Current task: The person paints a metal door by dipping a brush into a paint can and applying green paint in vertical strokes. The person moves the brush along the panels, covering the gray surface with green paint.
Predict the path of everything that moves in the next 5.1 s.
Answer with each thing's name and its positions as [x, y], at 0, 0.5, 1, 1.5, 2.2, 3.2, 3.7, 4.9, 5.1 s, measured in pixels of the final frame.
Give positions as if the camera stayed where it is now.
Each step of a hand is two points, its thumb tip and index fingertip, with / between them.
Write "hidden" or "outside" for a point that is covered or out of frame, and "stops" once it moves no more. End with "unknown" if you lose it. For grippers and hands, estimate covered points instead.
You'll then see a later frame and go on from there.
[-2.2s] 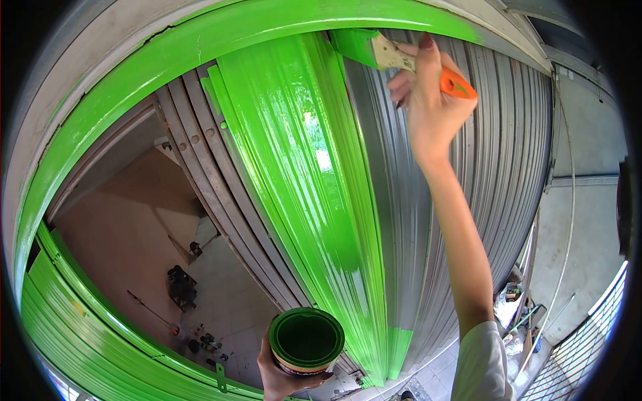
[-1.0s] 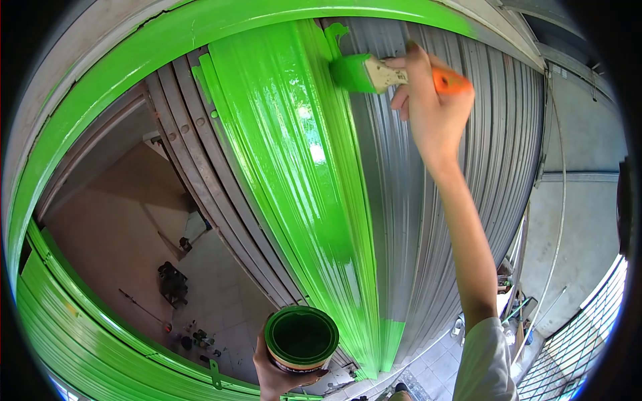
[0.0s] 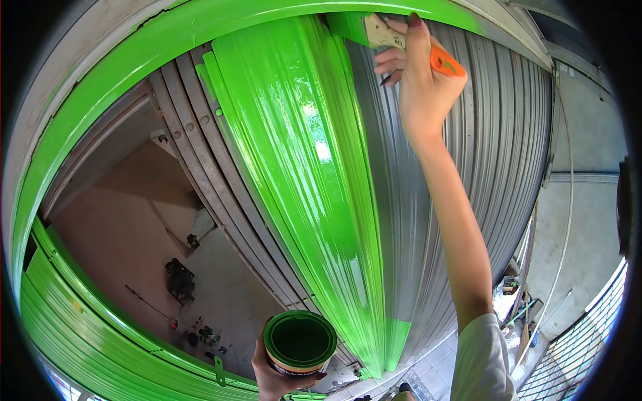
paintbrush with orange-tipped handle: [391, 38] [384, 37] [380, 47] [394, 40] [418, 83] [419, 39] [433, 136] [383, 72] [362, 64]
left hand: [327, 373]/[284, 327] [323, 372]/[283, 326] [322, 372]/[279, 327] [321, 371]/[279, 327] [341, 368]/[294, 322] [330, 372]/[286, 328] [324, 374]/[284, 330] [316, 379]/[277, 334] [315, 379]/[275, 334]
right hand: [411, 19]/[385, 26] [397, 17]/[380, 30] [401, 39]/[377, 37] [419, 43]/[390, 35] [447, 66]/[416, 75] [461, 43]/[419, 33] [455, 100]/[431, 119] [389, 98]/[386, 80] [362, 85]/[360, 69]

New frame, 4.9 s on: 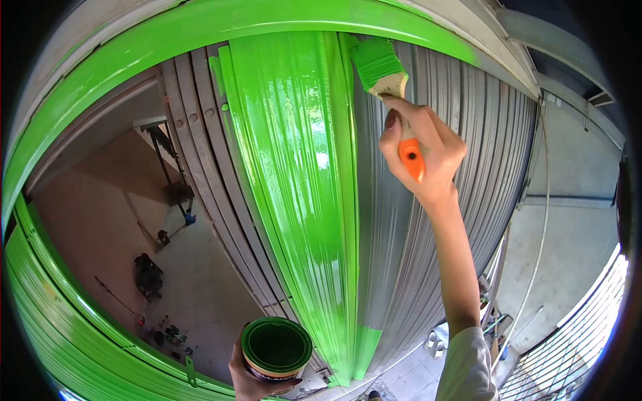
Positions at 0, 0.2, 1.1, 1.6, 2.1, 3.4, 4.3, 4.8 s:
paintbrush with orange-tipped handle: [390, 93] [370, 83] [358, 72] [358, 69] [371, 168] [367, 247] [367, 286] [363, 207]
right hand: [391, 116]/[393, 101] [367, 101]/[369, 88] [357, 87]/[352, 78] [354, 83]/[353, 77] [375, 176]/[369, 168] [365, 254]/[365, 249] [361, 287]/[364, 283] [360, 223]/[359, 210]

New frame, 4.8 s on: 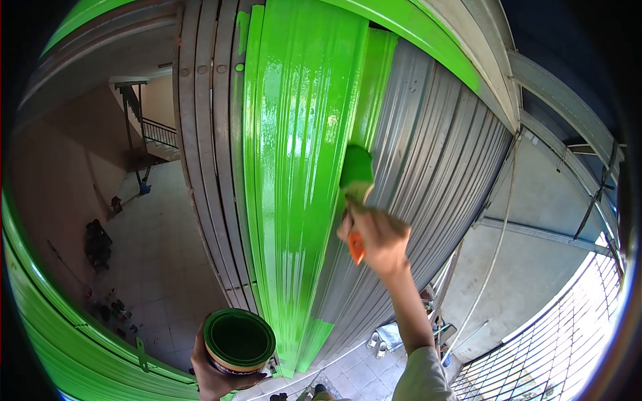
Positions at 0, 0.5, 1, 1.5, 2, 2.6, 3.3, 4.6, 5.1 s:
paintbrush with orange-tipped handle: [355, 198] [336, 279] [350, 235] [333, 289] [348, 252] [336, 284] [324, 323] [316, 338] [327, 316]
open can of green paint: [239, 342] [237, 341] [242, 341] [241, 340] [239, 341] [244, 341] [247, 342] [256, 348] [257, 346]
left hand: [264, 375]/[218, 321] [262, 372]/[221, 323] [265, 374]/[222, 320] [266, 373]/[223, 320] [262, 372]/[223, 324] [266, 374]/[227, 324] [269, 376]/[225, 319] [279, 381]/[233, 324] [282, 381]/[235, 323]
right hand: [349, 214]/[351, 201] [333, 288]/[335, 283] [350, 256]/[351, 236] [335, 301]/[331, 292] [346, 271]/[347, 255] [338, 299]/[333, 287] [324, 335]/[319, 322] [317, 346]/[312, 334] [330, 330]/[330, 318]

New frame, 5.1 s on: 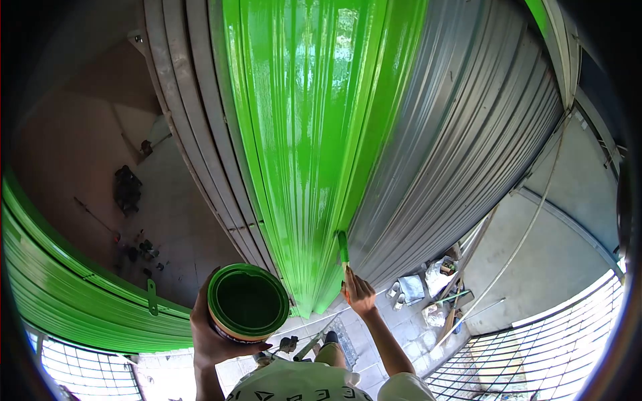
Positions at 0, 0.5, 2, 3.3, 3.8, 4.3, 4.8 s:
paintbrush with orange-tipped handle: [345, 267] [333, 280] [346, 287] [408, 83] [365, 260] [314, 341] [264, 343]
open can of green paint: [247, 303] [251, 305] [252, 300] [236, 311] [236, 311] [252, 311] [253, 307]
left hand: [270, 348]/[225, 273] [272, 349]/[230, 276] [269, 341]/[234, 272] [272, 354]/[228, 284] [254, 354]/[221, 282] [258, 341]/[227, 269] unknown
right hand: [346, 282]/[347, 269] [333, 294]/[334, 278] [343, 292]/[341, 287] [402, 102]/[402, 83] [367, 262]/[369, 259] [332, 326]/[356, 330] [250, 342]/[277, 340]

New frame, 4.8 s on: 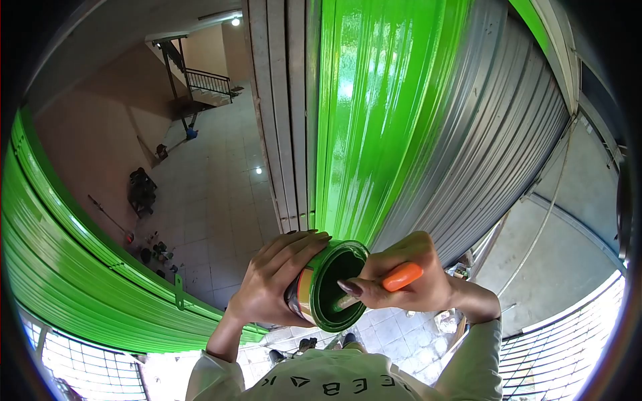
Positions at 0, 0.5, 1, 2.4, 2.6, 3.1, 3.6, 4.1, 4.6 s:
paintbrush with orange-tipped handle: [359, 294] [384, 259] [407, 251] [484, 16] [483, 18] [479, 18] [489, 22] [499, 32] [500, 45]
open can of green paint: [325, 278] [324, 276] [336, 257] [340, 272] [341, 273] [339, 276] stops
right hand: [348, 293]/[368, 291] [413, 237]/[394, 258] [448, 225]/[418, 244] [480, 25]/[482, 21] [476, 26]/[479, 24] [476, 28]/[478, 26] [485, 31]/[488, 32] [495, 41]/[495, 43] [495, 48]/[499, 49]

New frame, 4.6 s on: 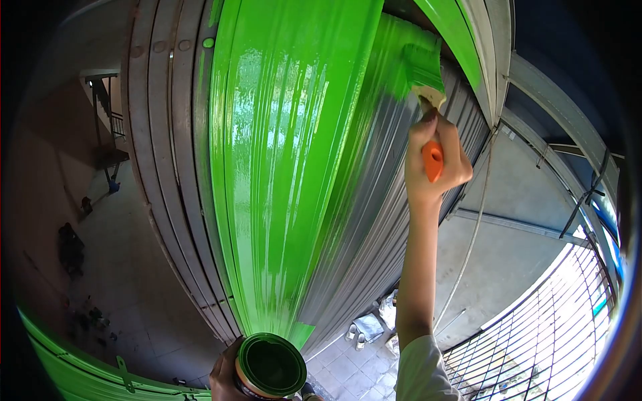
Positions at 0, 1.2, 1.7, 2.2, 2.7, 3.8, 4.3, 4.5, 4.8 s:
paintbrush with orange-tipped handle: [430, 103] [378, 244] [390, 327] [303, 392] [303, 387] [453, 196] [410, 123] [404, 138] [366, 223]
open can of green paint: [270, 367] [266, 367] [271, 366] [277, 386] [276, 385] [267, 367] stops
left hand: [284, 399]/[241, 339] outside/[241, 341] [282, 395]/[241, 337] outside/[255, 354] outside/[253, 353] [280, 395]/[236, 341] outside/[245, 343] stops
right hand: [423, 107]/[428, 108] [378, 262]/[374, 253] [425, 313]/[423, 312] outside/[306, 390] [291, 391]/[310, 388] [463, 227]/[457, 203] [401, 125]/[413, 116] [401, 132]/[410, 119] [368, 218]/[368, 209]

